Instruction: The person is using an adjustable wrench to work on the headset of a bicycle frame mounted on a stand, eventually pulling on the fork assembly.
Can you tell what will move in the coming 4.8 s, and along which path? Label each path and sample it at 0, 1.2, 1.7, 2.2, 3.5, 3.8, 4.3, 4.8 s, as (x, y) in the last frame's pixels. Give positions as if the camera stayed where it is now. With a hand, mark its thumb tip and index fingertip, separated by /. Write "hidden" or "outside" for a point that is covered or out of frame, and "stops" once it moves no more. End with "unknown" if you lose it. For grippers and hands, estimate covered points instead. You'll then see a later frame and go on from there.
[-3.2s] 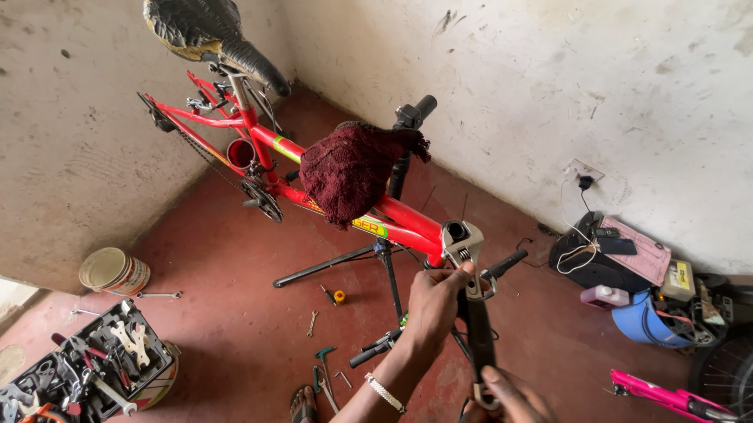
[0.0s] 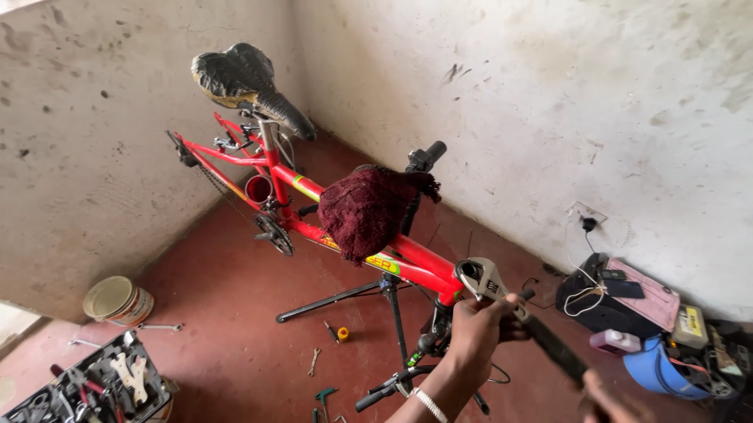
adjustable wrench with black handle: (535, 329) (477, 346) (456, 341) (506, 345) (561, 307) (501, 360) (443, 348) (435, 331)
black headset locknut: (469, 270) (470, 270) (475, 269) (472, 271) (480, 281) (474, 277) (474, 277) (471, 270)
left hand: (509, 299)/(516, 307) (480, 307)/(493, 326) (470, 298)/(480, 318) (494, 304)/(508, 319) (531, 293)/(544, 291) (497, 329)/(517, 347) (463, 303)/(473, 336) (458, 290)/(462, 321)
right hand: (596, 379)/(579, 395) (477, 410)/(467, 396) (444, 388)/(427, 376) (537, 405)/(518, 416) (633, 332)/(629, 327) outside (435, 390)/(414, 381) (416, 375)/(401, 376)

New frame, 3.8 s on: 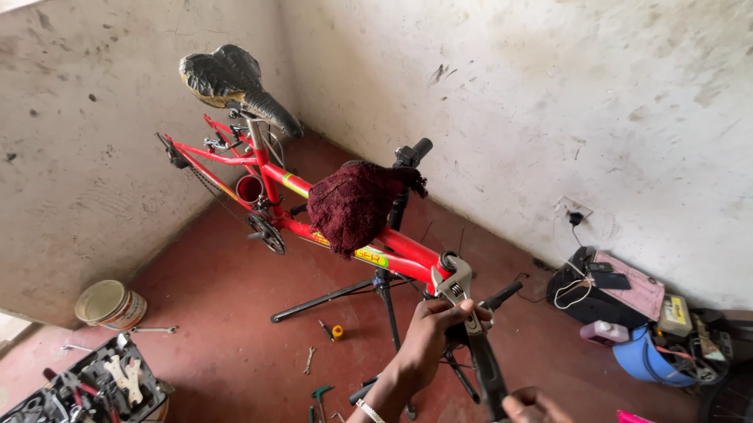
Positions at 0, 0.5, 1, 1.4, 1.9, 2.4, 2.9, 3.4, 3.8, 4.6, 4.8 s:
adjustable wrench with black handle: (476, 336) (419, 324) (411, 308) (443, 321) (519, 323) (452, 324) (433, 327) (434, 317) (483, 322) (542, 261) (531, 311)
black headset locknut: (449, 261) (449, 261) (441, 246) stops
left hand: (467, 301)/(485, 318) (436, 279)/(446, 310) (432, 268)/(436, 297) (450, 276)/(462, 305) (492, 281)/(504, 296) (451, 279)/(465, 309) (446, 280)/(452, 312) (442, 273)/(450, 302) (467, 277)/(487, 299) (511, 256)/(508, 261) (503, 285)/(507, 290)
right hand: (516, 402)/(512, 400) (413, 364)/(394, 358) (393, 348)/(380, 352) (448, 374)/(438, 374) (568, 368)/(559, 386) (458, 383)/(448, 382) (426, 378)/(412, 374) (434, 373)/(420, 357) (517, 380)/(505, 381) (612, 271)/(608, 261) (601, 340)/(571, 338)

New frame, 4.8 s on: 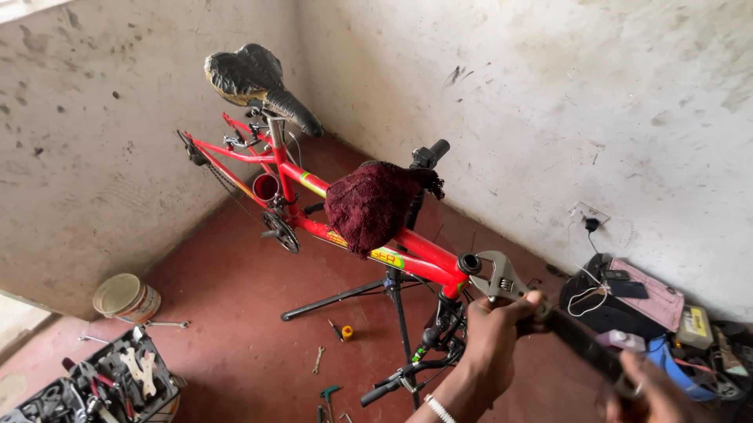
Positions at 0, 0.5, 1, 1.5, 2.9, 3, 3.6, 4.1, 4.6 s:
adjustable wrench with black handle: (559, 324) (478, 338) (438, 322) (423, 286) (535, 308) (544, 293) (554, 301) (465, 333) (445, 317)
left hand: (532, 297)/(536, 302) (485, 298)/(499, 319) (462, 286)/(464, 306) (450, 266)/(451, 278) (505, 276)/(514, 286) (509, 269)/(521, 271) (518, 284)/(533, 283) (471, 286)/(487, 309) (464, 278)/(467, 301)
right hand: (633, 358)/(599, 354) (479, 390)/(467, 371) (428, 358)/(401, 363) (393, 304)/(367, 310) (585, 346)/(574, 354) (595, 315)/(592, 324) (615, 313)/(606, 330) (473, 383)/(452, 376) (435, 359)/(410, 360)

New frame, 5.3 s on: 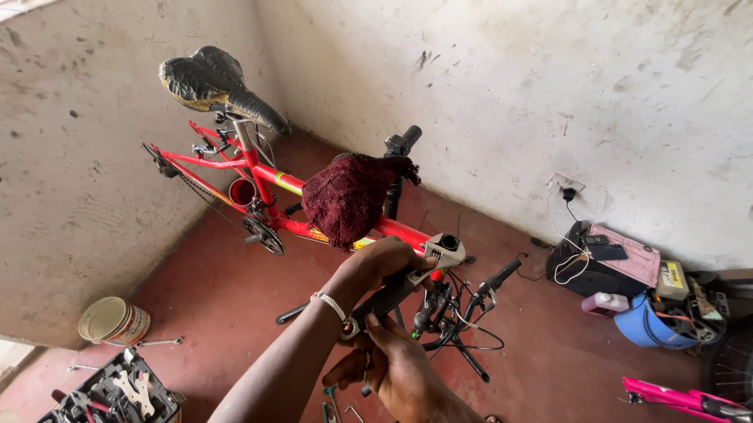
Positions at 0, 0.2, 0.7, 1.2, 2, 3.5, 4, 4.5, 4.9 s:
adjustable wrench with black handle: (402, 286) (406, 285) (484, 321) (531, 267) (482, 318) (400, 293) (395, 278) (444, 320) (426, 313)
left hand: (432, 259)/(430, 278) (435, 259)/(431, 277) (468, 278)/(473, 287) (487, 245)/(509, 248) (475, 268)/(491, 295) (431, 265)/(426, 294) (426, 252)/(421, 277) (450, 275)/(453, 293) (448, 273)/(446, 294)
right hand: (378, 316)/(349, 311) (380, 316)/(356, 322) (517, 376)/(504, 376) (599, 283)/(584, 288) (506, 383)/(485, 378) (383, 304)/(344, 328) (378, 286)/(351, 307) (455, 361)/(442, 385) (419, 359)/(403, 381)

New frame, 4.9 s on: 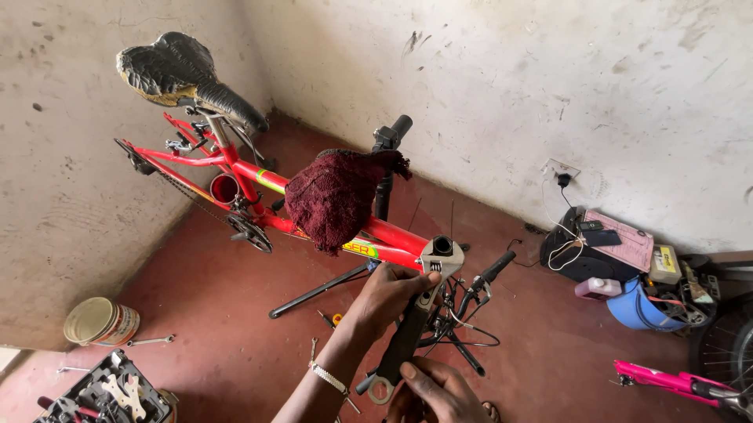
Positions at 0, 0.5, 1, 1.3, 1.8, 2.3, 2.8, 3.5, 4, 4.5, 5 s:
adjustable wrench with black handle: (415, 317) (382, 288) (438, 321) (490, 307) (474, 345) (423, 377) (410, 387) (384, 368) (405, 319) (405, 309) (407, 308)
left hand: (437, 276)/(435, 298) (419, 267)/(409, 279) (448, 281)/(438, 295) (466, 270)/(476, 283) (454, 307)/(468, 320) (410, 342)/(423, 362) (395, 354)/(408, 370) (381, 328)/(389, 341) (393, 255)/(398, 287) (402, 246)/(398, 270) (402, 248)/(399, 272)
right hand: (408, 365)/(393, 387) (341, 352)/(323, 347) (426, 364)/(407, 367) (535, 346)/(506, 347) (510, 302)/(498, 297) (423, 254)/(439, 239) (417, 260)/(434, 226) (415, 263)/(430, 220) (422, 256)/(436, 234) (426, 257)/(432, 233) (427, 252)/(440, 231)

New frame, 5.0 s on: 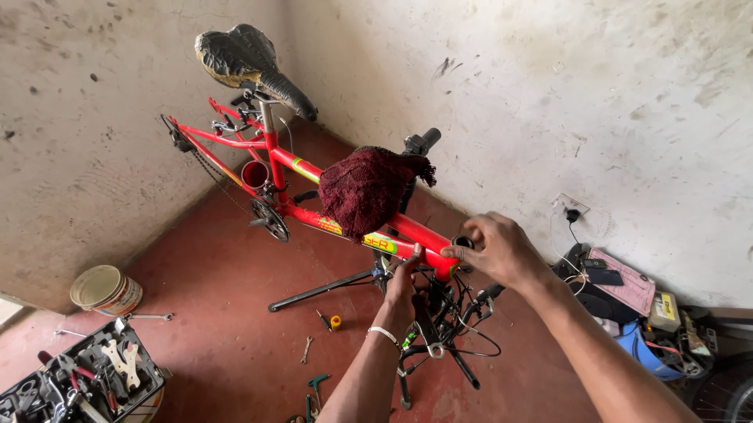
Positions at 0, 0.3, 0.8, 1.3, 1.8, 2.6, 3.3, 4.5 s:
adjustable wrench with black handle: (418, 308) (415, 308) (402, 343) (450, 377) (452, 365) (447, 363) (422, 384) (405, 318)
black bicycle fork with green decals: (428, 309) (428, 309) (428, 309) (428, 326) (429, 321) (420, 322) (417, 319) (423, 296)
left hand: (421, 249)/(412, 274) (419, 251)/(410, 276) (409, 306)/(410, 316) (432, 338)/(441, 346) (440, 333)/(446, 335) (429, 331)/(433, 335) (408, 348)/(417, 345) (429, 304)/(416, 306)
right hand: (451, 251)/(464, 234) (452, 252)/(455, 235) (469, 316)/(470, 314) (457, 334)/(457, 342) (461, 339)/(458, 343) (473, 323)/(471, 338) (466, 322)/(462, 321) (446, 255)/(452, 228)

